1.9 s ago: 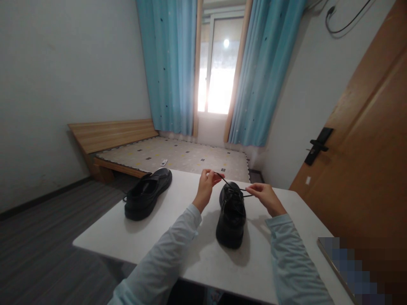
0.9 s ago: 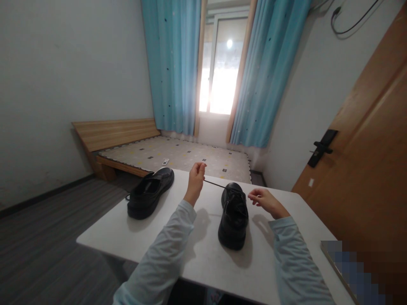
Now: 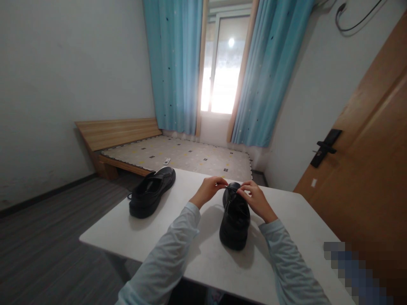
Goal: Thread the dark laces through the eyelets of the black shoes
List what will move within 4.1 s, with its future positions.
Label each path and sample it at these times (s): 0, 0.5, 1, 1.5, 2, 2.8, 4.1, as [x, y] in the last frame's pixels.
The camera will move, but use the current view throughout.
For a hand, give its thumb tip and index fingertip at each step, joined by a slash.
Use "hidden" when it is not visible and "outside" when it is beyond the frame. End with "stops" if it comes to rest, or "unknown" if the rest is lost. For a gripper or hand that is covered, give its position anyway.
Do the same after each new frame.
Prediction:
dark shoelace: [233, 190] [231, 195] [231, 196] [231, 196] [234, 194] [246, 188] [245, 193]
left hand: [226, 186]/[228, 186] [227, 193]/[230, 193] [228, 194]/[230, 194] [230, 194]/[230, 194] [232, 193]/[233, 190] [238, 203]/[238, 188] [239, 203]/[243, 194]
right hand: [238, 190]/[237, 193] [236, 191]/[233, 195] [238, 188]/[234, 196] [236, 192]/[234, 198] [237, 192]/[236, 195] [270, 175]/[268, 178] [250, 194]/[250, 195]

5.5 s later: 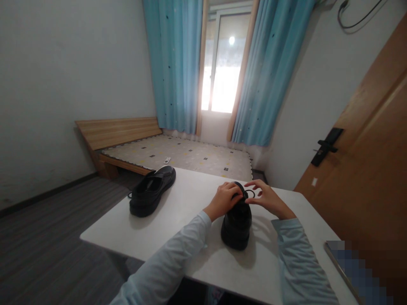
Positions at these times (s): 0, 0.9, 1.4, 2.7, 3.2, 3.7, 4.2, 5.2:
dark shoelace: [247, 194] [235, 196] stops
left hand: [243, 197]/[243, 196] [235, 182]/[233, 187] [234, 188]/[231, 194] [234, 189]/[231, 190] [229, 187]/[227, 188] [226, 188]/[224, 190] [232, 185]/[231, 185] [230, 188]/[228, 190]
right hand: [245, 201]/[246, 189] [243, 205]/[242, 192] [244, 203]/[242, 192] [241, 186]/[241, 190] [243, 187]/[246, 191] [243, 191]/[247, 194] [244, 190]/[245, 190] [246, 193]/[251, 197]

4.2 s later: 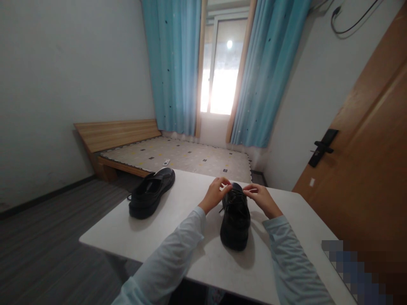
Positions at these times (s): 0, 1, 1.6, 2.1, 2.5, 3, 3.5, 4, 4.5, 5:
left hand: [231, 187]/[230, 186] [229, 189]/[227, 191] [236, 192]/[233, 192] [235, 193]/[232, 195] [231, 189]/[229, 192] [227, 189]/[225, 191] [226, 190]/[223, 192] [224, 191]/[223, 193] [226, 193]/[223, 195] [238, 193]/[237, 188]
right hand: [243, 191]/[244, 191] [244, 194]/[250, 198] [241, 193]/[245, 194] [238, 194]/[244, 198] [242, 194]/[247, 197] [245, 198]/[250, 200] [247, 201]/[251, 201] [246, 202]/[252, 202] [247, 203]/[252, 202] [240, 193]/[241, 194]

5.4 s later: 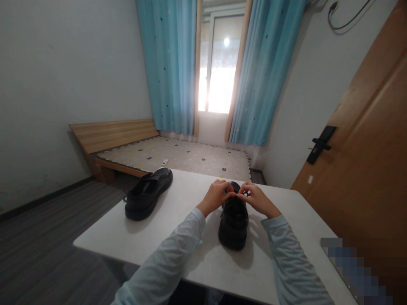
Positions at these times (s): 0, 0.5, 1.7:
left hand: [236, 194]/[233, 193] [227, 191]/[225, 193] [238, 197]/[235, 195]

